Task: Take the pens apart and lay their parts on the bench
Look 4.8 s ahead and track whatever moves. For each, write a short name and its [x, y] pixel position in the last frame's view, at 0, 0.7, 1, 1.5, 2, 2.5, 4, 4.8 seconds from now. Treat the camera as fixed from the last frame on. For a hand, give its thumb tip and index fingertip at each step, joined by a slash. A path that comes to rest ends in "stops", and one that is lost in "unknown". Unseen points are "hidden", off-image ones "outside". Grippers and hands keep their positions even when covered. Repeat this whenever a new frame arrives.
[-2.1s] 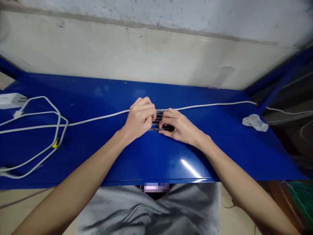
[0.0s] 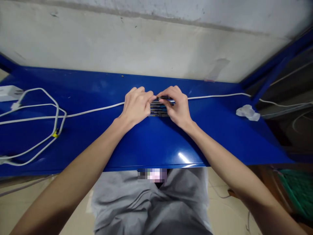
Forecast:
clear pen barrel: [156, 99] [157, 99] [157, 99] [159, 98] [160, 96] hidden [149, 98] [153, 143]
pen ink refill: hidden hidden hidden hidden hidden hidden [178, 85] [171, 137]
left hand: [154, 96]/[151, 103] [154, 99]/[154, 106] [156, 98]/[154, 106] [159, 100]/[158, 101] [158, 96]/[159, 98] [154, 96]/[153, 100] [159, 95]/[156, 98] [155, 119]/[154, 122]
right hand: [160, 98]/[159, 99] [161, 99]/[158, 103] [161, 100]/[158, 99] [161, 101]/[159, 101] [170, 97]/[164, 99] [167, 100]/[156, 95] [189, 76]/[184, 85] [167, 138]/[170, 144]

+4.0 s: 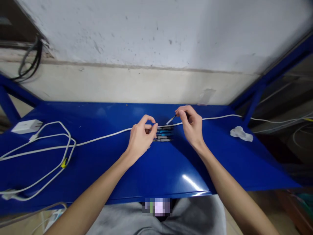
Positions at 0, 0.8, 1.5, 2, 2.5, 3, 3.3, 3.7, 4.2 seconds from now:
clear pen barrel: [149, 129] [153, 170] [164, 163] [164, 163] [165, 168] [164, 170] [155, 171] stops
pen ink refill: [173, 118] [169, 165] [170, 168] stops
gray pen grip section: hidden hidden hidden hidden hidden hidden [173, 142] [173, 154] [171, 162]
left hand: [157, 126]/[155, 127] [154, 145]/[154, 147] [152, 123]/[150, 128] [157, 140]/[151, 147] [164, 160]/[162, 164] [163, 163]/[161, 165] [160, 163]/[157, 164] [161, 158]/[155, 160] [155, 131]/[154, 134]
right hand: [181, 112]/[177, 117] [166, 167]/[170, 172] [160, 138]/[157, 141] [162, 145]/[162, 146] [168, 158]/[166, 158] [164, 164]/[164, 163] [165, 149]/[162, 147] [174, 156]/[168, 141] [169, 144]/[168, 143]

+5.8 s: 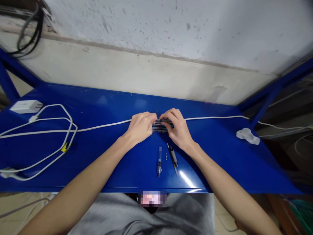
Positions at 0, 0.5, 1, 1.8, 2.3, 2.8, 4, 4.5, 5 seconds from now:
clear pen barrel: [156, 121] [157, 122] [155, 120] [158, 120] [152, 115] stops
gray pen grip section: [165, 121] [164, 123] [165, 120] [165, 120] [174, 121] [175, 122] hidden hidden hidden
left hand: [149, 120]/[154, 125] [151, 121]/[154, 126] [151, 118]/[152, 124] [154, 118]/[155, 122] [148, 114]/[151, 119] stops
right hand: [162, 121]/[159, 119] [160, 122]/[159, 121] [165, 120]/[164, 121] [166, 119]/[163, 122] [170, 116]/[169, 120] [167, 123]/[168, 127] [169, 142]/[165, 144] [164, 180]/[163, 169] [165, 174]/[163, 169]

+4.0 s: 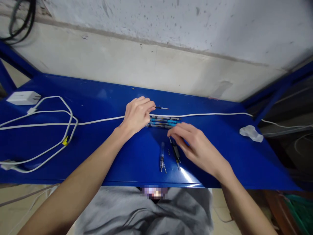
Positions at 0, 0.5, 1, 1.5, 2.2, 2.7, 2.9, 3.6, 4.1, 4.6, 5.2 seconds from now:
clear pen barrel: [155, 108] [157, 108] [157, 108] [158, 109] [164, 113] [168, 117] [166, 117] [158, 116] [158, 118] stops
pen ink refill: [161, 108] [163, 108] [164, 108] [165, 109] [171, 113] [173, 116] [171, 116] [173, 125] [175, 145] [174, 149] [170, 154]
gray pen grip section: hidden hidden hidden hidden [192, 142] [181, 151] stops
small pen spring: [165, 169] [165, 170] [166, 166] [166, 158] [166, 153] stops
left hand: [150, 106]/[153, 111] [151, 107]/[155, 112] [151, 107]/[155, 112] [152, 108]/[156, 112] [161, 112]/[163, 118] [168, 118]/[167, 122] [167, 118]/[166, 121] [163, 115]/[164, 114] [162, 116]/[162, 117] stops
right hand: [173, 137]/[169, 139] [167, 174]/[166, 164] [168, 169]/[166, 164] [169, 160]/[166, 156] [189, 139]/[184, 136] [181, 108]/[179, 113] [177, 114]/[177, 112] [182, 110]/[182, 112] [168, 131]/[169, 128] [166, 138]/[165, 135] [166, 138]/[168, 141]

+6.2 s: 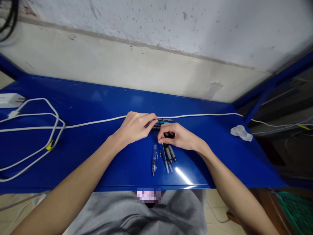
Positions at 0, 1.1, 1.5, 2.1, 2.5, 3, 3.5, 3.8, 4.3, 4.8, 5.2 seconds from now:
clear pen barrel: [149, 123] [150, 158] stops
left hand: [156, 120]/[156, 123] [155, 129]/[152, 135] [159, 111]/[159, 113] [163, 117]/[160, 115] [162, 119]/[159, 118] [162, 119]/[159, 118] [162, 119]/[158, 119] [155, 117]/[158, 122] [151, 119]/[154, 124] stops
right hand: [158, 143]/[160, 143] [161, 129]/[161, 130] [164, 123]/[163, 122] [169, 116]/[167, 118] [168, 117]/[167, 120] [167, 118]/[164, 118] [165, 118]/[163, 122] [165, 119]/[164, 120] [164, 119]/[163, 119] stops

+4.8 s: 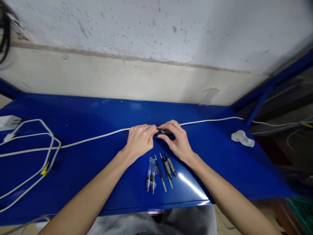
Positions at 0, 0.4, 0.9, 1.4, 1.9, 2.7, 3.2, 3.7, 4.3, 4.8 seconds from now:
clear pen barrel with refill: [158, 130] [157, 129] [157, 130] [156, 131] [158, 130] [154, 125] [155, 125] [154, 126] [154, 123] [158, 124]
gray pen grip section: [165, 131] [164, 129] [165, 131] [164, 132] [164, 131] [172, 145] hidden hidden [177, 149] [174, 161]
left hand: [150, 131]/[153, 135] [148, 130]/[152, 135] [149, 131]/[151, 136] [151, 129]/[151, 135] [159, 129]/[157, 128] [148, 124]/[151, 126] [148, 124]/[152, 127] [148, 125]/[152, 128] [149, 124]/[152, 127] [154, 127]/[157, 125]
right hand: [160, 133]/[158, 129] [159, 133]/[158, 129] [159, 133]/[158, 131] [164, 131]/[160, 131] [164, 129]/[161, 129] [160, 141]/[158, 145] [160, 168]/[155, 176] [155, 168]/[155, 172] [176, 150]/[171, 145] [170, 114]/[170, 118]

